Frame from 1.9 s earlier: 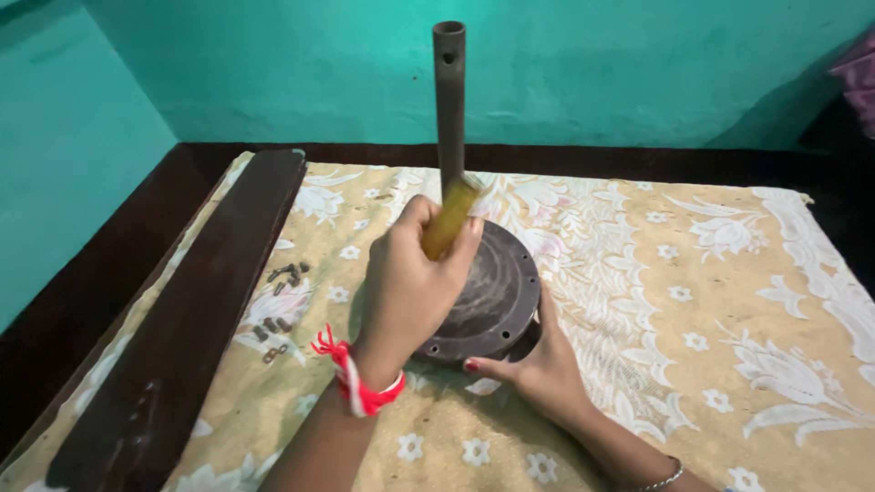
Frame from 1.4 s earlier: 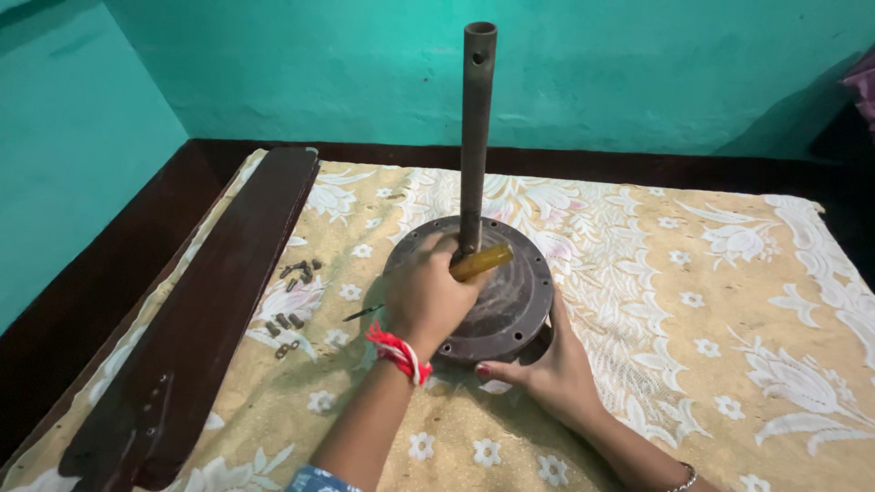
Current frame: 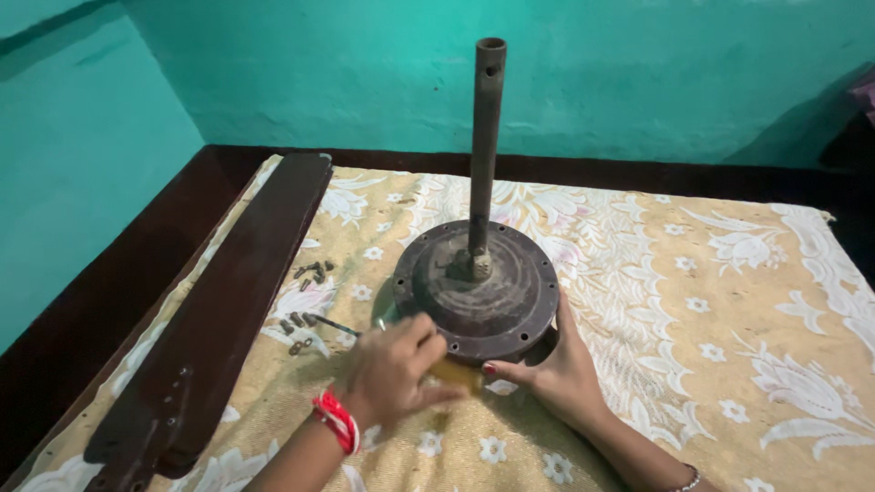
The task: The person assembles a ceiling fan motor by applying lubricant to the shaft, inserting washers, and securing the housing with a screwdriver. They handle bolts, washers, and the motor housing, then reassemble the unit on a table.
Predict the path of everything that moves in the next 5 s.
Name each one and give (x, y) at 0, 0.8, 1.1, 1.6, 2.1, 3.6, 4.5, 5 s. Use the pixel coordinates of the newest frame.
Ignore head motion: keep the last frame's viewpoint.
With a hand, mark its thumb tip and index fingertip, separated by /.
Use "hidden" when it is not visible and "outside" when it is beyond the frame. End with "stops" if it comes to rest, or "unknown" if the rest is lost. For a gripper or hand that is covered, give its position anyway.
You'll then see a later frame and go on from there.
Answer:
yellow-handled screwdriver: (403, 355) (383, 395) (383, 395) (388, 395) (382, 397) (532, 259) (558, 250) (567, 253)
left hand: (463, 394)/(426, 361) (472, 367)/(415, 251) (481, 364)/(413, 246) (431, 424)/(449, 406) (422, 442)/(434, 435) (563, 244)/(542, 210) (586, 239)/(605, 193) (588, 232)/(580, 220)
right hand: (484, 369)/(547, 276) (492, 376)/(552, 266) (489, 374)/(551, 264) (496, 372)/(550, 266) (495, 366)/(546, 266) (491, 370)/(548, 270) (484, 371)/(551, 275) (492, 367)/(528, 280)

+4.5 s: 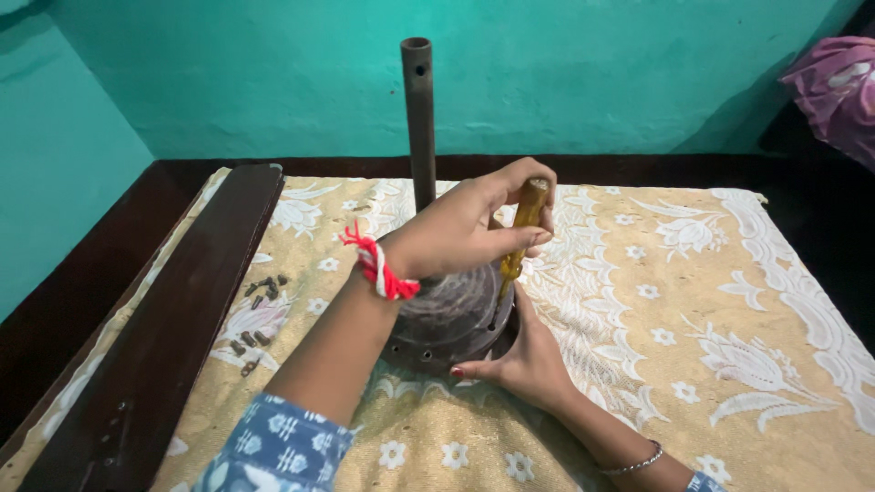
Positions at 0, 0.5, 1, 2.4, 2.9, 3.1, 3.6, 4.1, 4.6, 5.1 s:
yellow-handled screwdriver: (517, 253) (527, 255) (505, 261) (424, 246) (326, 371) (324, 374) (319, 404) (324, 384) (330, 365) (330, 365)
small metal washer: (253, 365) (253, 365) (253, 365) (253, 365) (253, 365) (253, 365) (253, 365) (253, 365) (247, 360) (278, 258)
left hand: (545, 240)/(559, 194) (546, 233)/(539, 221) (527, 242)/(517, 228) (476, 194)/(470, 241) (399, 434)/(341, 403) (387, 441)/(378, 389) (367, 439)/(371, 400) (371, 371)/(381, 358) (380, 371)/(383, 358) (321, 335)/(322, 342)
right hand: (455, 379)/(517, 277) (463, 374)/(494, 284) (456, 371)/(507, 271) (495, 329)/(488, 310) (401, 315)/(399, 302) (314, 309)/(307, 291) (252, 329)/(232, 323) (264, 345)/(226, 334) (246, 371)/(229, 370) (284, 266)/(267, 261)

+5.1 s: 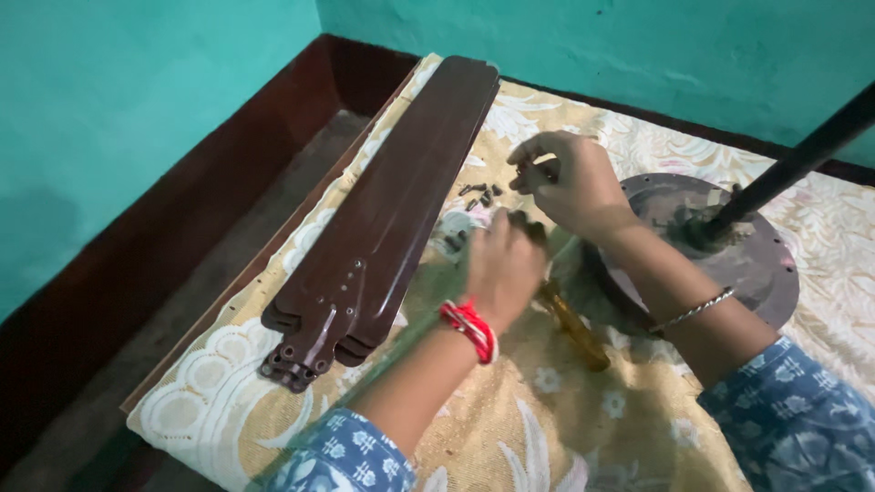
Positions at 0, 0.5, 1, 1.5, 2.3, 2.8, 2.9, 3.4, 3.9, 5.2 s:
small metal washer: (514, 164) (532, 202) (612, 241) (765, 284) (725, 296) (728, 306) (731, 305) (732, 308) (741, 309) (743, 314)
short dark bolt: hidden hidden (580, 225) (659, 278) (837, 255) (829, 258) (828, 257) (836, 272) (839, 296) (808, 313)
left hand: (530, 256)/(526, 262) (495, 247)/(496, 249) (557, 241)/(570, 226) (611, 276)/(645, 269) (798, 263)/(810, 243) (791, 266)/(803, 245) (792, 265)/(804, 246) (797, 278)/(808, 264) (803, 296)/(810, 289) (779, 316)/(781, 311)
right hand: (532, 175)/(516, 164) (560, 222)/(542, 200) (655, 245)/(633, 238) (811, 299)/(790, 278) (764, 314)/(749, 295) (763, 323)/(753, 309) (763, 320)/(756, 307) (758, 334)/(751, 303) (764, 331)/(750, 300) (766, 331)/(755, 310)

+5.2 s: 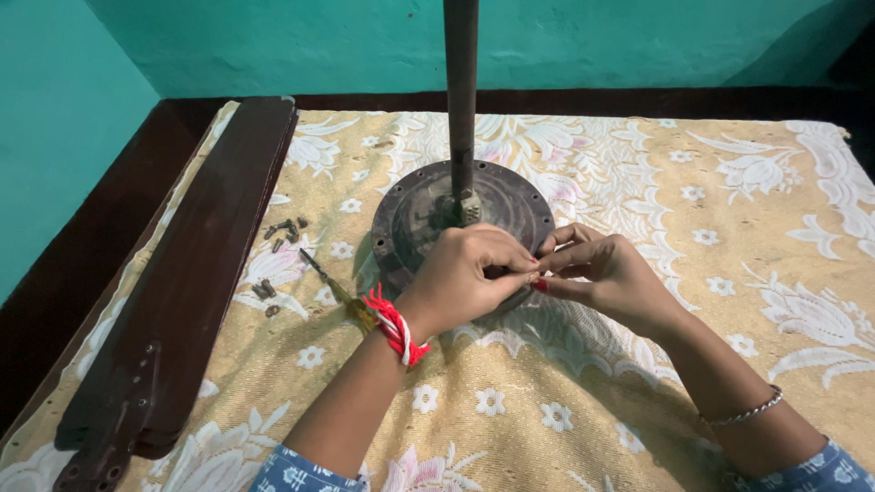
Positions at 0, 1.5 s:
left hand: (532, 275)/(532, 271) (360, 324)/(359, 323)
right hand: (542, 289)/(531, 273) (350, 295)/(347, 284)

